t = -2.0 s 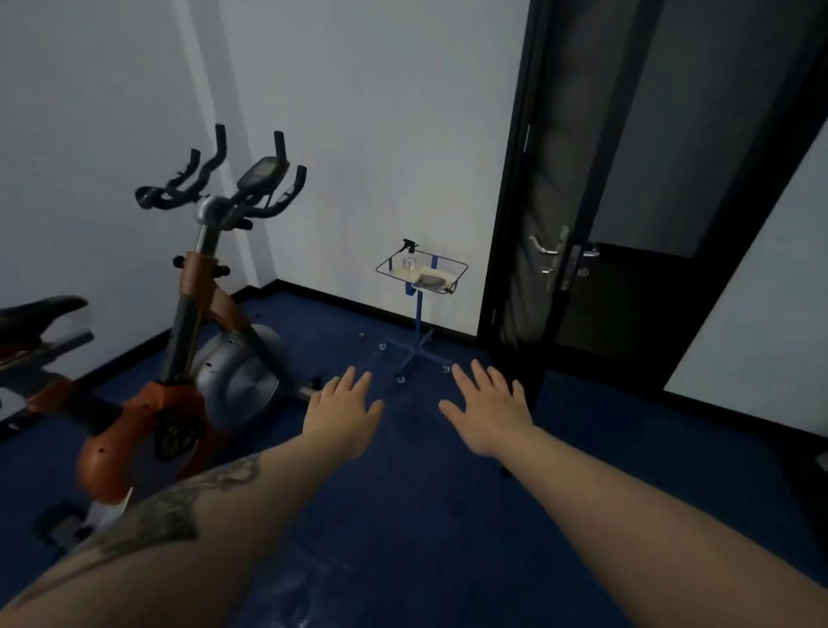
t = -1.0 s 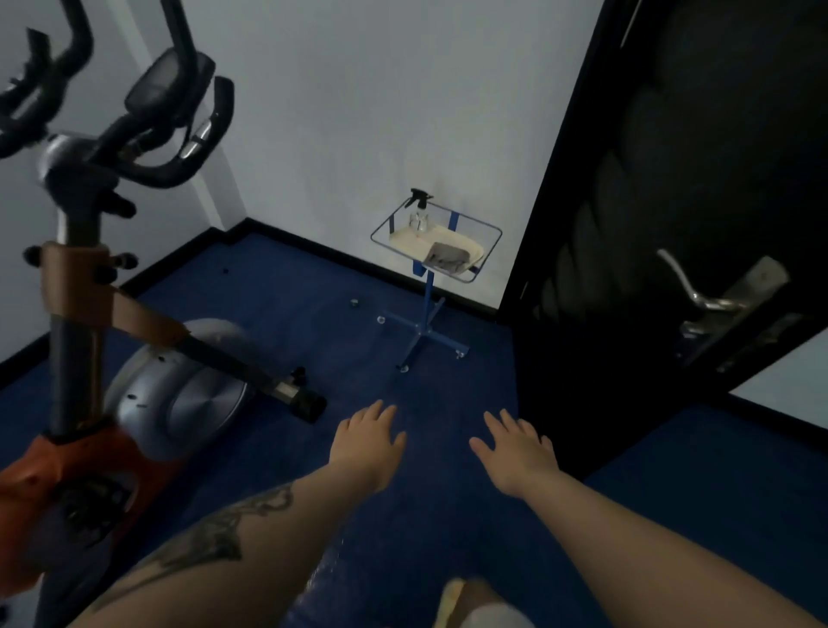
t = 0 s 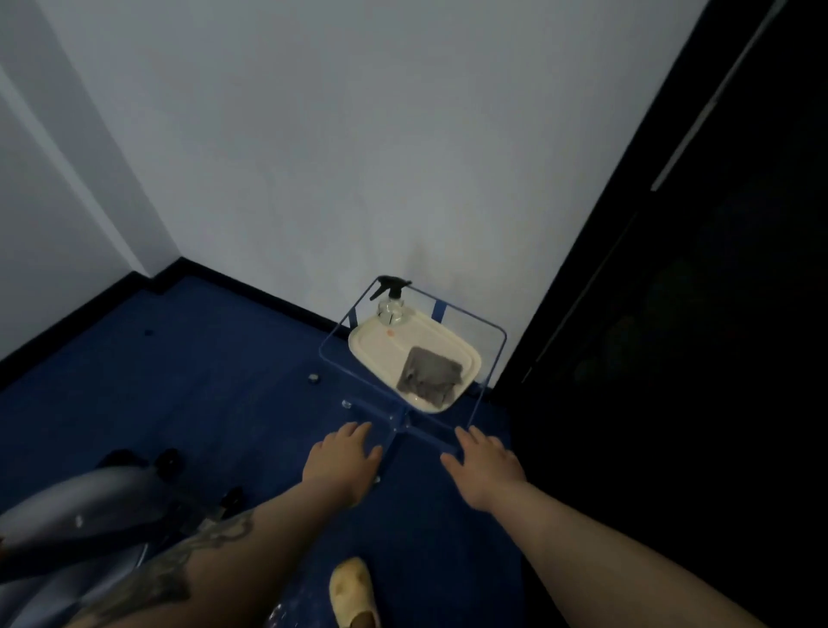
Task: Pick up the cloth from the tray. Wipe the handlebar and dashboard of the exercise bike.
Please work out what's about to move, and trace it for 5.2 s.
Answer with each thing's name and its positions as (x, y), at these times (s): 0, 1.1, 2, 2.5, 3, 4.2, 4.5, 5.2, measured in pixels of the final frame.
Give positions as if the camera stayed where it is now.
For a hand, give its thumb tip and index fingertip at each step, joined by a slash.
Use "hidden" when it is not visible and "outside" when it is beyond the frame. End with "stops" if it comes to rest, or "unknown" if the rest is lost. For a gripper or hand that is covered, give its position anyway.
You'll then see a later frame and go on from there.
gray cloth: (430, 375) (420, 373) (235, 502) outside outside hidden hidden hidden
left hand: (379, 441)/(367, 415) (385, 373)/(375, 366) outside outside unknown
right hand: (442, 448)/(458, 420) (438, 367)/(440, 361) (241, 490)/(240, 485) outside outside unknown

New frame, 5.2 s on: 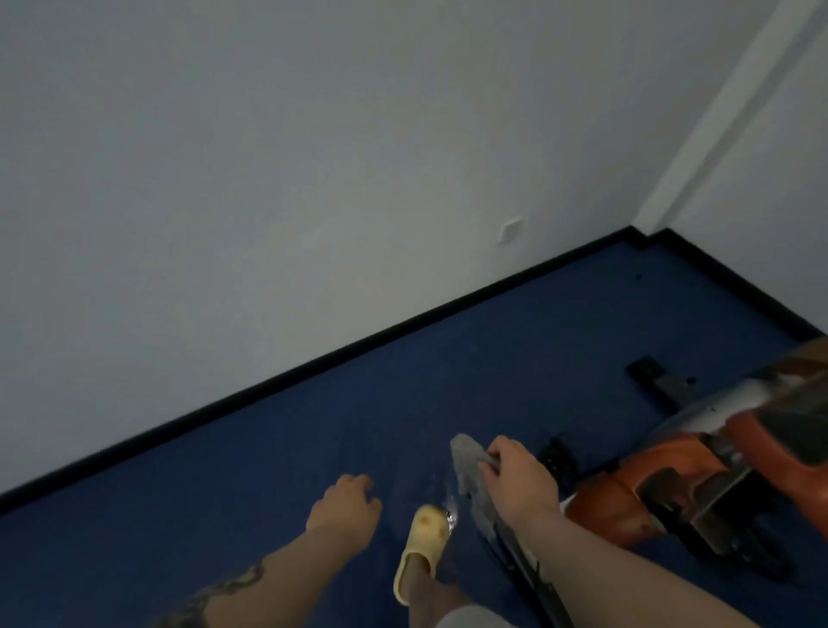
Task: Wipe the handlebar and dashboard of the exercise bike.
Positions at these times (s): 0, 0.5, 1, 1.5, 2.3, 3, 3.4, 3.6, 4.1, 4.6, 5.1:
gray cloth: (471, 477) (531, 344) (560, 273) (677, 249) outside outside outside outside outside outside outside
left hand: (373, 490)/(370, 475) (427, 333)/(425, 329) (492, 243)/(493, 246) (634, 227)/(638, 231) outside outside outside outside outside outside outside
right hand: (482, 458)/(491, 464) (541, 336)/(547, 343) (574, 273)/(575, 278) (698, 247)/(695, 251) outside outside outside outside outside outside outside

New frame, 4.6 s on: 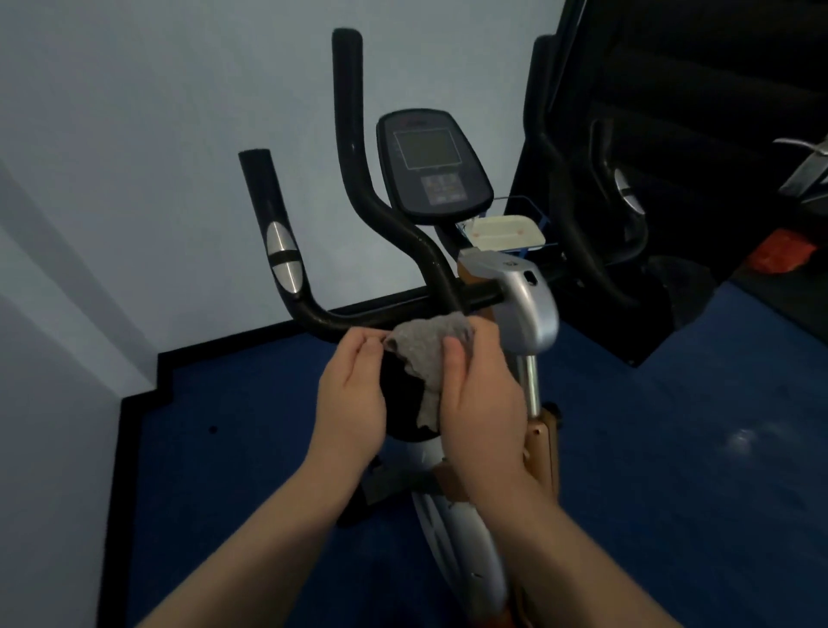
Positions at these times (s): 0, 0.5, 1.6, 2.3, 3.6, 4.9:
gray cloth: (428, 355) (401, 381) (455, 303) (451, 295) (426, 258) (369, 207)
left hand: (373, 335)/(405, 344) (362, 351)/(397, 339) (413, 318)/(424, 323) (410, 318)/(423, 323) (419, 280)/(426, 278) (307, 168)/(314, 163)
right hand: (451, 335)/(445, 335) (394, 405)/(380, 391) (456, 298)/(434, 281) (428, 282)/(441, 279) (408, 247)/(422, 249) (358, 191)/(372, 193)

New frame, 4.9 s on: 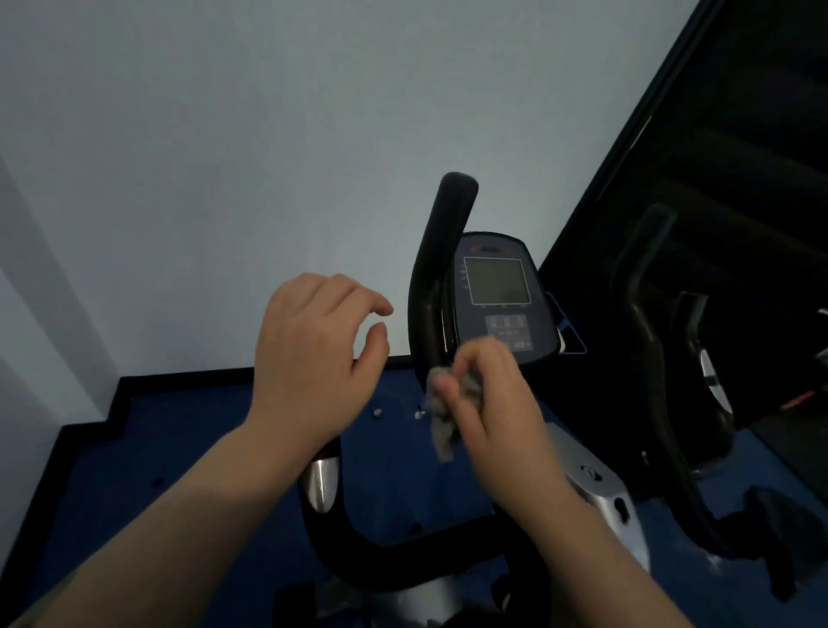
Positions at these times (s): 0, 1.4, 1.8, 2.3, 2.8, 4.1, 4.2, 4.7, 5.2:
gray cloth: (448, 404) (430, 283) (468, 251) (475, 215) (449, 306) (432, 352) (439, 369) (522, 509) (556, 544)
left hand: (371, 322)/(380, 313) (364, 273)/(370, 289) (363, 281)/(372, 293) (358, 276)/(366, 289) (349, 272)/(356, 293) (365, 351)/(376, 360) (370, 357)/(380, 366) (399, 451)/(391, 468) (388, 458)/(382, 471)
right hand: (436, 378)/(454, 383) (431, 300)/(429, 279) (463, 234)/(469, 211) (473, 209)/(490, 167) (456, 307)/(456, 266) (449, 380)/(417, 346) (453, 416)/(423, 384) (532, 541)/(506, 508) (540, 543)/(531, 519)

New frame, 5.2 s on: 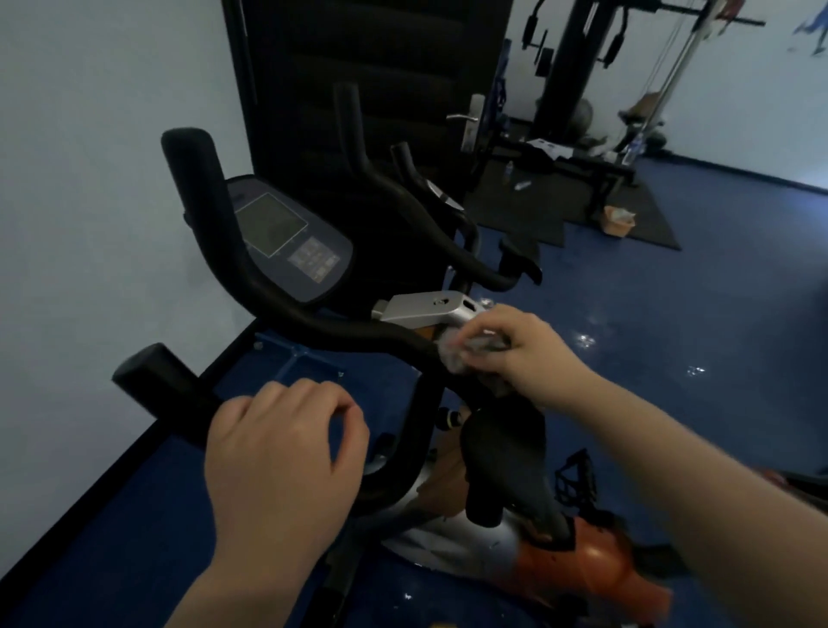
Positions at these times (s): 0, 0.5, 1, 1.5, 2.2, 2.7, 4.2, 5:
gray cloth: (468, 350) (454, 321) (466, 337) (438, 356) (384, 451) (378, 442) (257, 466) (184, 394)
left hand: (349, 408)/(349, 423) (386, 389)/(389, 400) (425, 391)/(427, 406) (316, 394)/(323, 397) (314, 464)/(321, 471) (299, 470)/(312, 466) (178, 380)/(203, 318) (101, 396)/(152, 325)
right hand: (459, 360)/(449, 351) (447, 322)/(433, 302) (456, 339)/(441, 330) (435, 374)/(415, 339) (386, 456)/(369, 439) (386, 438)/(372, 407) (257, 470)/(263, 370) (189, 382)/(189, 361)

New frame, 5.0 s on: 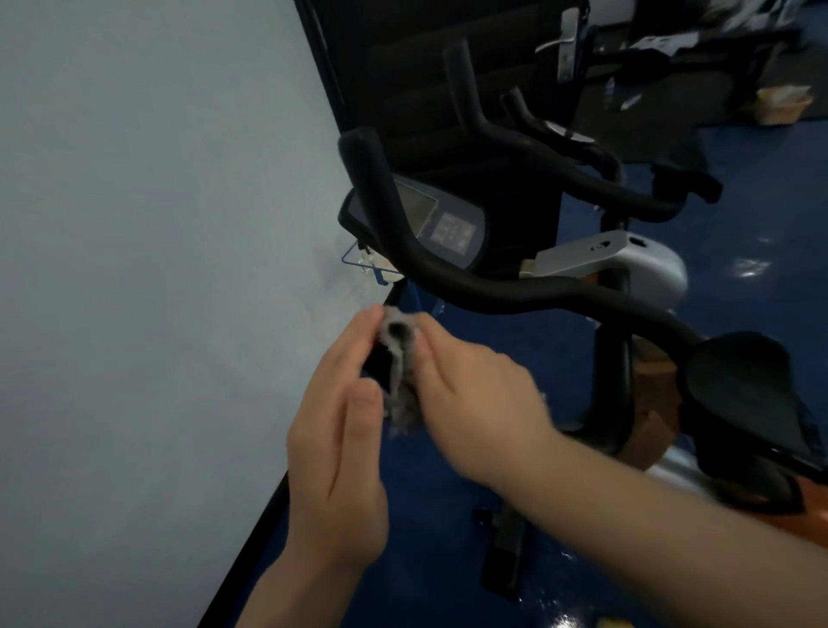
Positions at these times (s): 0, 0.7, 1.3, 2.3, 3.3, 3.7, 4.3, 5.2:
gray cloth: (401, 369) (572, 403) (595, 340) (509, 433) (376, 366) (399, 331) (544, 445) (582, 350)
left hand: (361, 373)/(373, 310) (521, 396)/(514, 391) (531, 391)/(522, 389) (401, 356)/(409, 311) (357, 360)/(364, 299) (409, 360)/(434, 313) (477, 375)/(490, 363) (488, 384)/(500, 382)
right hand: (404, 357)/(397, 339) (595, 417)/(638, 360) (596, 353)/(634, 341) (510, 423)/(496, 366) (384, 302)/(362, 313) (422, 389)/(432, 373) (553, 453)/(571, 382) (619, 343)/(642, 322)

